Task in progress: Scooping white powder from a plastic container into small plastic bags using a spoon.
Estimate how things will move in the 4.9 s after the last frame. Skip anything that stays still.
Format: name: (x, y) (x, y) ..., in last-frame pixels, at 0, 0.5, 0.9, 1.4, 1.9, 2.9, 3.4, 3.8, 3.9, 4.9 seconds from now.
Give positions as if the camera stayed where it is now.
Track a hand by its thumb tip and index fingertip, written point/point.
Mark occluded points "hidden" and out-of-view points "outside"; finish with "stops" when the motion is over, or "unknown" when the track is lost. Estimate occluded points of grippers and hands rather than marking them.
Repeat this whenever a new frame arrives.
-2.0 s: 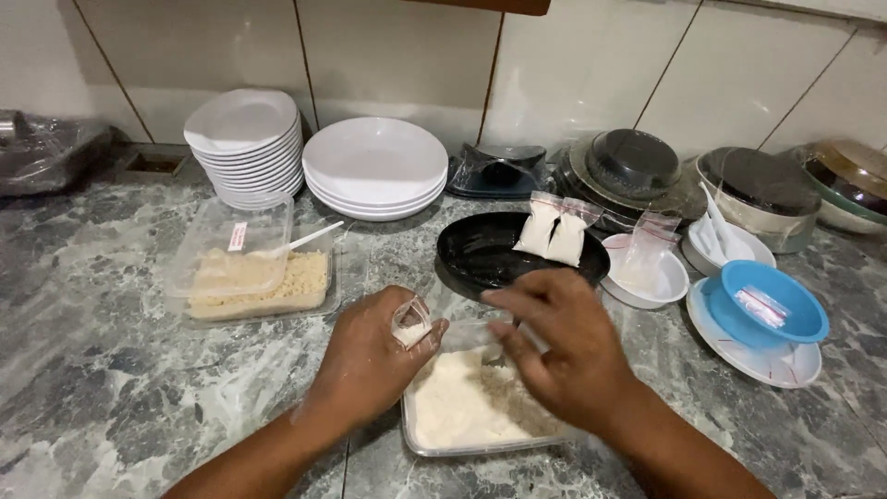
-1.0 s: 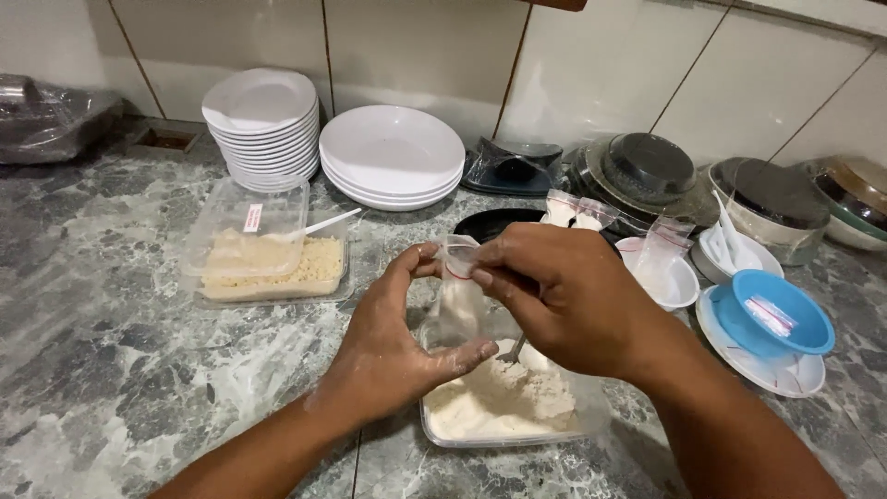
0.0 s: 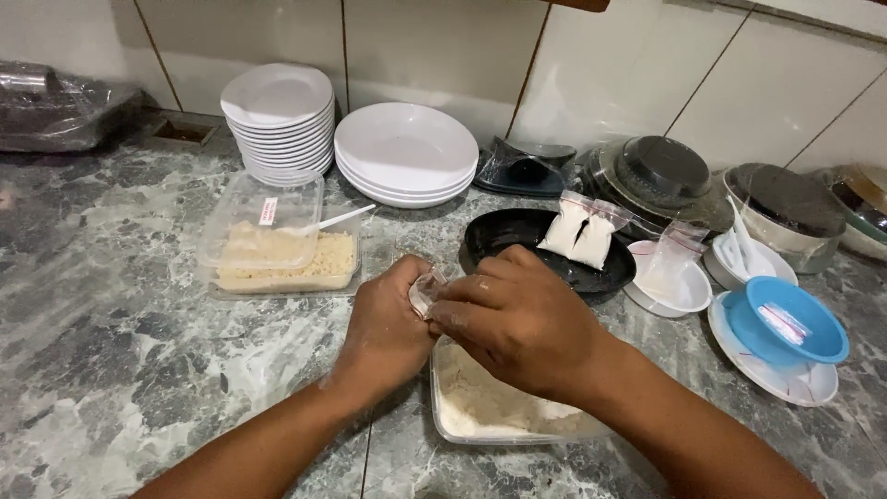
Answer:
small clear zip bag of powder: (427, 295) (436, 305) (437, 306) (443, 314) (451, 325) (451, 320) (451, 323) (452, 324) (453, 327) (456, 331)
metal spoon: hidden hidden hidden hidden (540, 331) (533, 345) (535, 332) (561, 316) (557, 313) (509, 338)
left hand: (437, 316)/(440, 300) (444, 332)/(449, 304) (447, 327)/(452, 294) (476, 342)/(454, 318) (483, 332)/(462, 322) (479, 322)/(459, 315) (479, 328)/(456, 319) (480, 346)/(459, 324) (477, 354)/(464, 322) (470, 357)/(463, 336)
right hand: (438, 321)/(430, 316) (442, 343)/(436, 323) (439, 359)/(427, 320) (458, 354)/(456, 338) (539, 307)/(535, 281) (534, 330)/(516, 314) (557, 311)/(546, 291) (605, 290)/(594, 275) (609, 292)/(595, 277) (537, 360)/(525, 334)

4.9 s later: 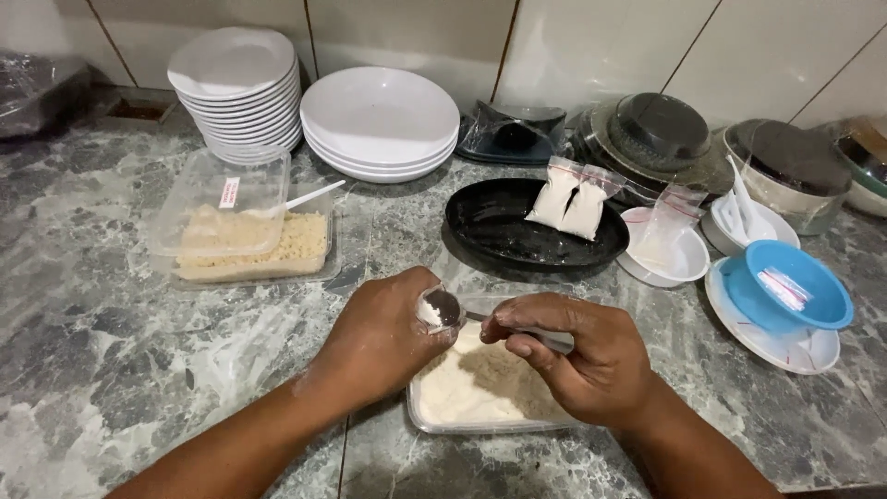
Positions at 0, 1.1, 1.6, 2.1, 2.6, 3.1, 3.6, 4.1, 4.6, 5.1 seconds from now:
small clear zip bag of powder: (434, 313) (403, 279) (423, 290) (401, 279) (417, 292) (425, 300) (431, 305) stops
metal spoon: (485, 320) (540, 299) (489, 324) (489, 329) (503, 320) (558, 289) (473, 324) (501, 337) (528, 340) (556, 313)
left hand: (449, 340)/(441, 318) (442, 286)/(428, 277) (458, 302)/(440, 282) (447, 303)/(436, 292) (456, 311)/(434, 304) (460, 320)/(436, 310) (452, 332)/(448, 312) (456, 328)/(438, 309) (459, 320)/(436, 304) (461, 322)/(437, 307)
right hand: (513, 344)/(501, 317) (598, 286)/(580, 271) (510, 307)/(494, 294) (503, 310)/(486, 297) (520, 301)/(501, 274) (613, 247)/(599, 228) (507, 342)/(485, 328) (515, 318)/(496, 304) (549, 307)/(525, 296) (571, 287)/(548, 271)

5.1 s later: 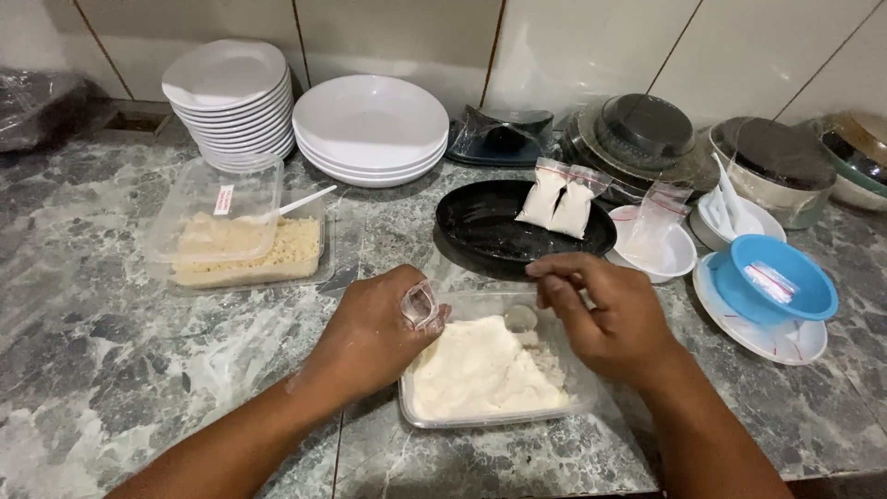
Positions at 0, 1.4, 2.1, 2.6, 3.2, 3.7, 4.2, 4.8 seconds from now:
metal spoon: (542, 306) (506, 313) (538, 286) (469, 300) (523, 303) (487, 322) (484, 322) (514, 296)
right hand: (556, 281)/(534, 266) (522, 284)/(502, 272) (585, 245)/(571, 231) (499, 314)/(484, 285) (561, 274)/(544, 259) (496, 301)/(480, 282) (490, 304)/(476, 287) (550, 261)/(533, 245)

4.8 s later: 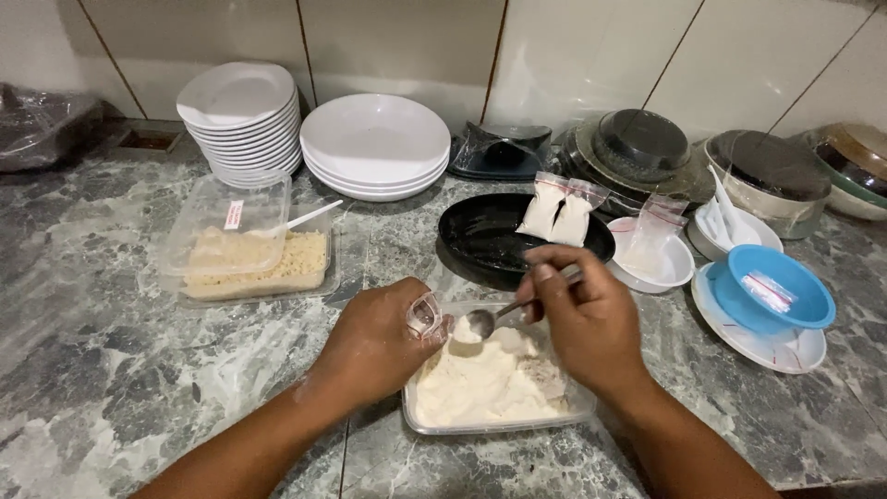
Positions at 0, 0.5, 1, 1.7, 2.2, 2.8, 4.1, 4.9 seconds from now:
metal spoon: (514, 306) (505, 297) (490, 300) (478, 333) (529, 298) (488, 299) (506, 311) (457, 322)
right hand: (549, 272)/(532, 257) (547, 274)/(542, 260) (539, 320)/(522, 301) (485, 316)/(473, 302) (565, 257)/(555, 249) (539, 314)/(522, 297) (534, 281)/(518, 271) (491, 342)/(470, 324)

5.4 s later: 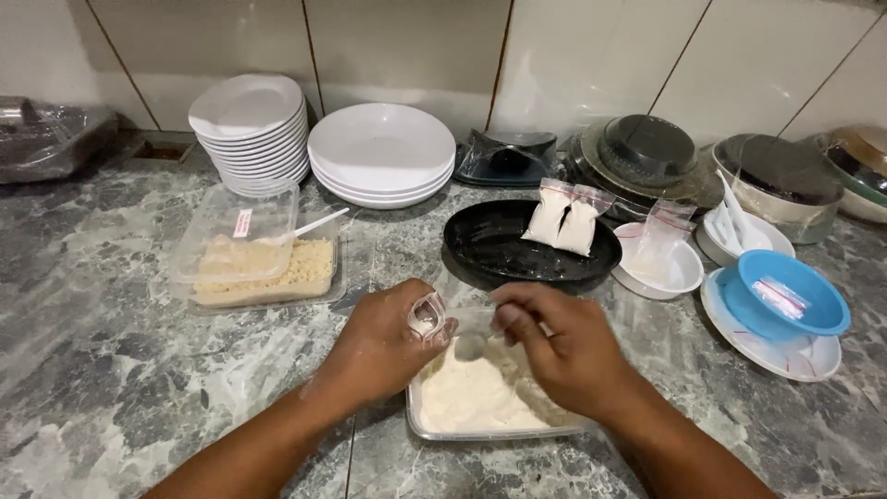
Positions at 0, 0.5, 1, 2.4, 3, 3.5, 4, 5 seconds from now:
metal spoon: (495, 334) (497, 338) (495, 340) (496, 308) (486, 337) (514, 320) (501, 305) (501, 327)
right hand: (509, 316)/(494, 296) (506, 320)/(491, 300) (503, 318)/(488, 305) (554, 328)/(535, 307) (499, 320)/(486, 299) (545, 289)/(525, 272) (552, 300)/(536, 281) (520, 332)/(498, 313)

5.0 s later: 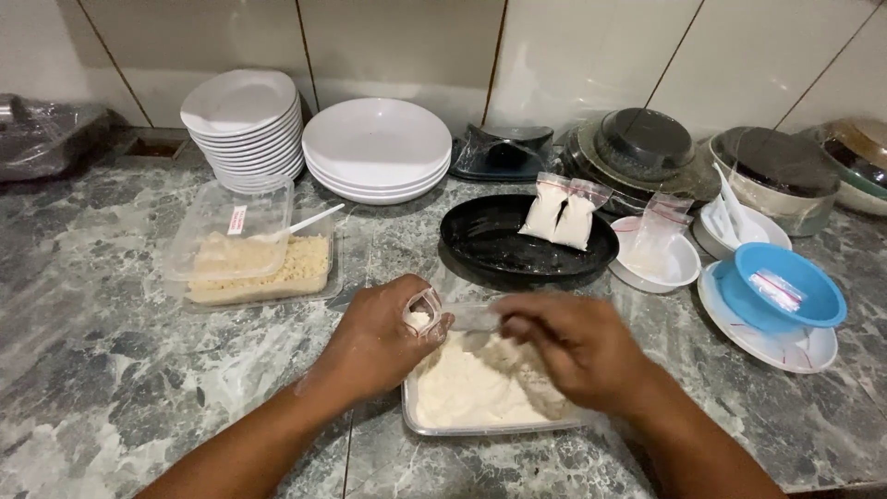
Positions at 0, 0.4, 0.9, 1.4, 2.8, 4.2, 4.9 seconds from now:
metal spoon: (499, 322) (538, 338) (495, 350) (536, 365) (496, 331) (464, 324) (486, 335)
right hand: (518, 327)/(495, 308) (548, 311)/(525, 305) (506, 342)/(483, 337) (537, 335)/(518, 340) (512, 305)/(498, 289) (496, 345)/(479, 320) (493, 317)/(476, 291)

